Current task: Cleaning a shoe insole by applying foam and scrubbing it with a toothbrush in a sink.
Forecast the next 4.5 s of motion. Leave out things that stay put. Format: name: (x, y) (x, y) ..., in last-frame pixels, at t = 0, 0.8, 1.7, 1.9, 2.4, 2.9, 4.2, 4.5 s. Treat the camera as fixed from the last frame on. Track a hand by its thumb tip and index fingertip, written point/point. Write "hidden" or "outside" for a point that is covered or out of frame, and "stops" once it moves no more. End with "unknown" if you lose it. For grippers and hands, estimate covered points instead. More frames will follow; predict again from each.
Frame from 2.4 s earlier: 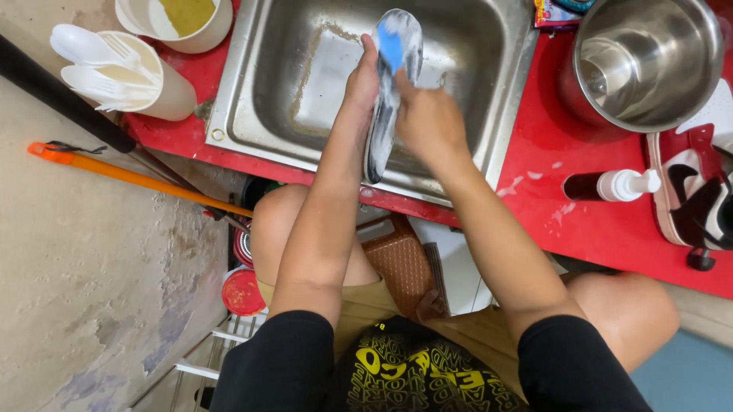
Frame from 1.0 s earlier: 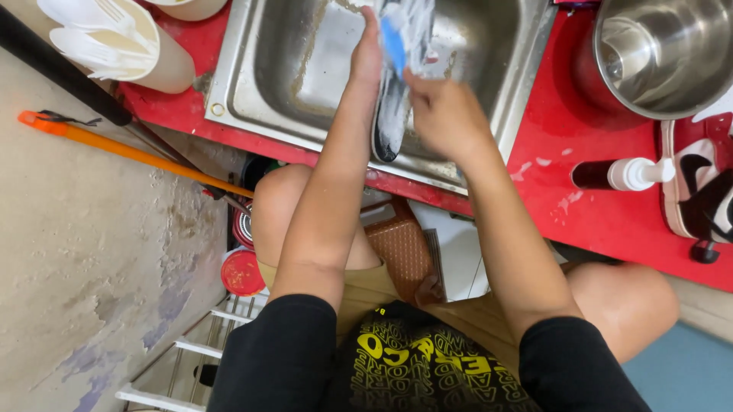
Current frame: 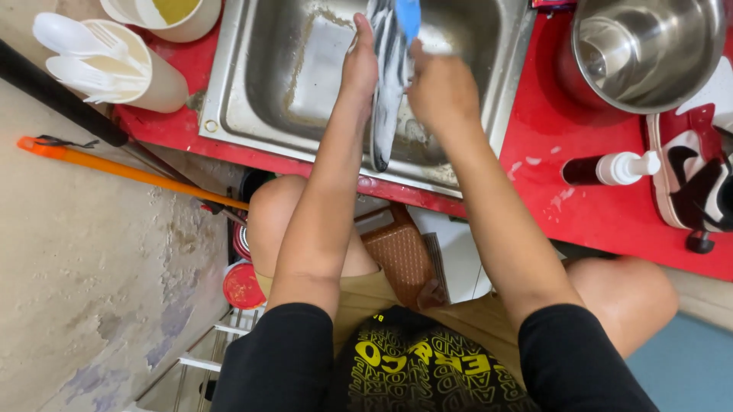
black and gray shoe insole: (388, 78) (386, 76) (379, 58) (401, 75) (375, 54) (392, 71) (368, 53) (379, 58)
blue brush with white bristles: (413, 41) (401, 64) (396, 108) (421, 43) (391, 103) (398, 42) (384, 89) (390, 86)
left hand: (358, 14)/(374, 23) (355, 14)/(374, 20) (344, 6)/(353, 12) (369, 13)/(375, 18) outside (359, 7)/(390, 31) outside/(360, 6) outside/(355, 7)
right hand: (416, 85)/(413, 43) (420, 104)/(402, 66) (420, 150)/(399, 109) (435, 76)/(421, 43) (412, 148)/(393, 103) (414, 77)/(398, 44) (398, 136)/(387, 90) (413, 119)/(401, 74)

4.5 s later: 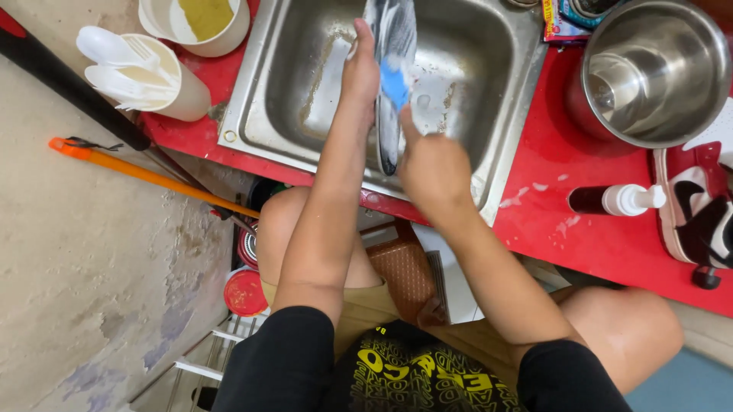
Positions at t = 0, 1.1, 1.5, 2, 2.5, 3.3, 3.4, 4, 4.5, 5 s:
black and gray shoe insole: (392, 80) (399, 88) (403, 89) (384, 73) (389, 87) (398, 96) stops
blue brush with white bristles: (402, 108) (415, 67) (428, 29) (471, 34) outside (465, 39) (461, 32) (456, 47) (473, 50) (468, 50)
left hand: (361, 21)/(371, 32) (359, 26)/(382, 29) (373, 30)/(388, 40) (344, 34)/(361, 55) (349, 42)/(364, 66) (378, 57)/(386, 69) (378, 57)/(392, 66) (375, 59)/(390, 62) (381, 67)/(391, 65) (379, 67)/(393, 65)
right hand: (422, 140)/(413, 96) (431, 113)/(418, 68) (434, 82)/(420, 50) (454, 22)/(455, 22) outside (473, 41)/(474, 41) (467, 34)/(469, 32) (454, 49)/(455, 48) (478, 63)/(474, 41) (477, 62)/(467, 33)

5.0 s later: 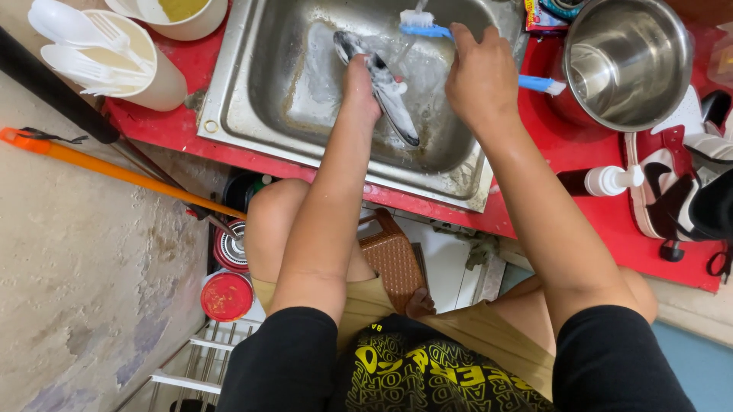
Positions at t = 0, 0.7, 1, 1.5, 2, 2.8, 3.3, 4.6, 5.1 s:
black and gray shoe insole: (385, 88) (389, 80) (403, 52) (387, 39) (383, 56) (396, 33) (358, 22) (383, 38) (405, 35)
blue brush with white bristles: (458, 39) (468, 79) (491, 123) (494, 133) (491, 141) (486, 140) (485, 142) (489, 138) (493, 136)
left hand: (365, 57)/(379, 56) (380, 46)/(400, 49) (393, 18)/(401, 26) (371, 7)/(359, 20) (370, 39)/(363, 54) (386, 12)/(383, 7) (363, 7)/outside outside/(390, 17) outside/(415, 16)
right hand: (467, 52)/(456, 22) (481, 91)/(466, 68) (488, 129)/(488, 109) (489, 137)/(489, 122) (482, 142)/(482, 133) (477, 142)/(478, 133) (477, 145)/(476, 136) (481, 140)/(480, 132) (484, 140)/(484, 131)

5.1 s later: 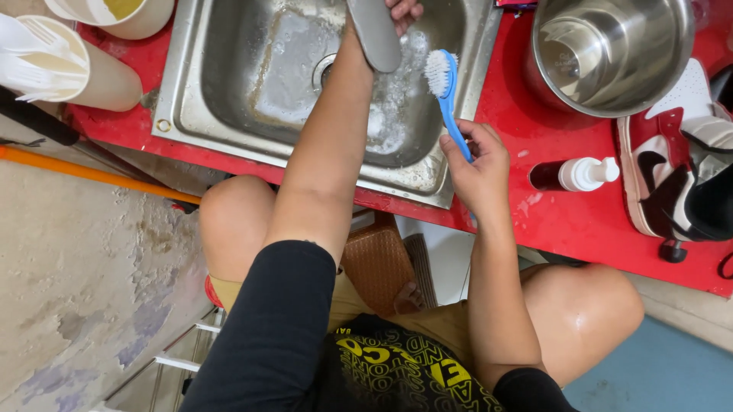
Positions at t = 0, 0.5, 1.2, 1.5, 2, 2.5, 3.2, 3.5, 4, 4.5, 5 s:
black and gray shoe insole: (372, 23) (374, 66) (339, 8) (348, 2) (367, 33) (364, 73) (333, 83) (345, 77) (352, 86) (357, 75) (346, 84)
blue brush with white bristles: (456, 133) (462, 135) (466, 137) (461, 139) (461, 137) (442, 119) (364, 86) (373, 84) (378, 51) (394, 47) (364, 88)
left hand: outside/(382, 2) (390, 45)/(395, 60) outside outside (381, 49)/(392, 27) (322, 19)/(391, 56) (309, 13)/(360, 60) (317, 12)/(360, 55) (331, 15)/(379, 70) (337, 13)/(369, 27) (318, 6)/(354, 26)
right hand: (445, 138)/(447, 127) (451, 138)/(453, 125) (456, 140)/(457, 130) (451, 143)/(452, 130) (451, 140)/(452, 128) (448, 130)/(439, 107) (374, 96)/(367, 96) (382, 87)/(379, 91) (388, 73)/(377, 83) (398, 66)/(387, 68) (377, 94)/(365, 91)

